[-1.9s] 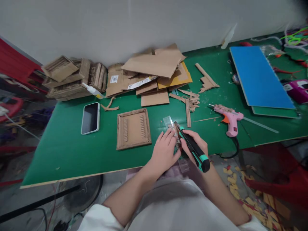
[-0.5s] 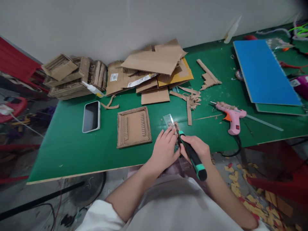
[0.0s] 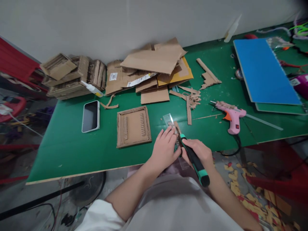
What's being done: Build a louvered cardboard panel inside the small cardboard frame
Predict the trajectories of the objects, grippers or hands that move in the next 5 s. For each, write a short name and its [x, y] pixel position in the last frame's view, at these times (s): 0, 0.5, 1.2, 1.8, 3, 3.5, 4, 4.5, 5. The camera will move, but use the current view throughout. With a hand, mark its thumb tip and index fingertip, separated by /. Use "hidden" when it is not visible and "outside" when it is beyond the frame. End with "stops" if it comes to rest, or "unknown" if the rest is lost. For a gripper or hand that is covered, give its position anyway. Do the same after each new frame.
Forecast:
black and green utility knife: [192, 157] [194, 160] [197, 167] [202, 177] [212, 185] [190, 145] stops
right hand: [186, 147]/[182, 141] [187, 149]/[183, 143] [189, 155]/[186, 149] [192, 161]/[190, 155] [199, 169]/[198, 162] [182, 138]/[181, 131] stops

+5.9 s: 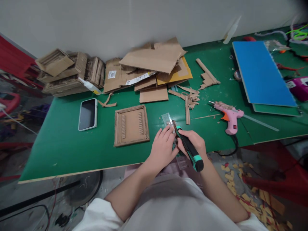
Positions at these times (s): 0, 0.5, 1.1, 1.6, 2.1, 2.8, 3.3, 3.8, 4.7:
black and green utility knife: [188, 145] [188, 147] [189, 150] [189, 153] [191, 154] [192, 157] [193, 159] [194, 160] [197, 168]
right hand: [180, 139]/[178, 133] [181, 140]/[178, 134] [182, 143]/[180, 136] [182, 146]/[179, 139] [183, 146]/[181, 139] [184, 148]/[182, 140] [185, 150]/[182, 142] [185, 151]/[184, 143] [188, 155]/[186, 149]

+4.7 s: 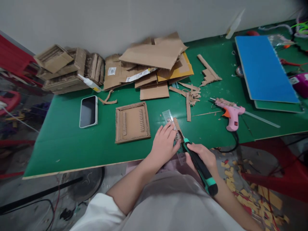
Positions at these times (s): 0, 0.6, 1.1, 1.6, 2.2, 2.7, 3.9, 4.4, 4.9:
black and green utility knife: [198, 164] [200, 172] [203, 177] [206, 183] [191, 141] [189, 142] [190, 147] [191, 149] [190, 150]
right hand: [188, 152]/[186, 146] [191, 158]/[189, 152] unknown

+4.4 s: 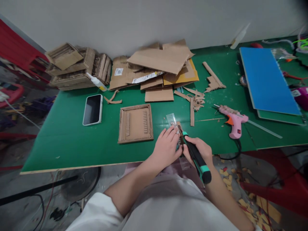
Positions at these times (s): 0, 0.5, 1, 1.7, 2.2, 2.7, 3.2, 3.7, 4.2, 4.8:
black and green utility knife: [194, 154] [194, 155] [195, 156] [196, 160] [199, 165] [199, 169] [201, 173] [203, 177] [204, 182] [211, 191]
right hand: [186, 145]/[185, 138] [185, 145]/[185, 139] [186, 146]/[185, 141] [188, 149]/[187, 144] [189, 154]/[188, 148] [190, 156]/[189, 150] [190, 160]/[191, 154] [192, 164]/[193, 157] [193, 168]/[192, 162] [198, 174]/[198, 166]

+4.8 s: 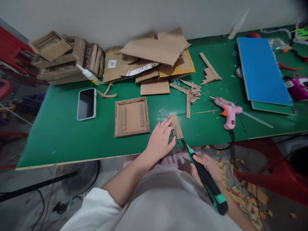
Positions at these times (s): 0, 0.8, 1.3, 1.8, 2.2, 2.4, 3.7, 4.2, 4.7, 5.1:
black and green utility knife: [205, 178] [213, 124] [195, 100] [193, 100] [192, 101] [190, 102] [195, 102] [194, 103] stops
clear plastic ruler: [171, 133] [165, 131] stops
left hand: [173, 137]/[174, 129] [172, 130]/[176, 123] stops
right hand: [192, 163]/[193, 155] [195, 116]/[199, 114] [185, 92]/[186, 98] [184, 92]/[185, 99] [182, 94]/[182, 100] [179, 95]/[180, 102] [186, 95]/[186, 101] [184, 95]/[185, 102] [183, 96]/[183, 102] [181, 97]/[181, 102]

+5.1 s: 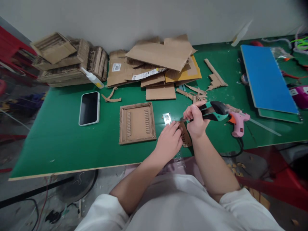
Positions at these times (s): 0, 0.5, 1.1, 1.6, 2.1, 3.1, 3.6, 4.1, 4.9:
black and green utility knife: [205, 112] [208, 113] [205, 112] [205, 112] [206, 112] [205, 112] [203, 109] [196, 104] [207, 96]
right hand: [193, 105]/[193, 110] [198, 105]/[197, 110] [193, 106]/[193, 111] [193, 106]/[194, 111] [195, 105]/[195, 111] [195, 104]/[194, 110] [192, 102]/[192, 108] [188, 98]/[189, 101] [207, 85]/[206, 83]

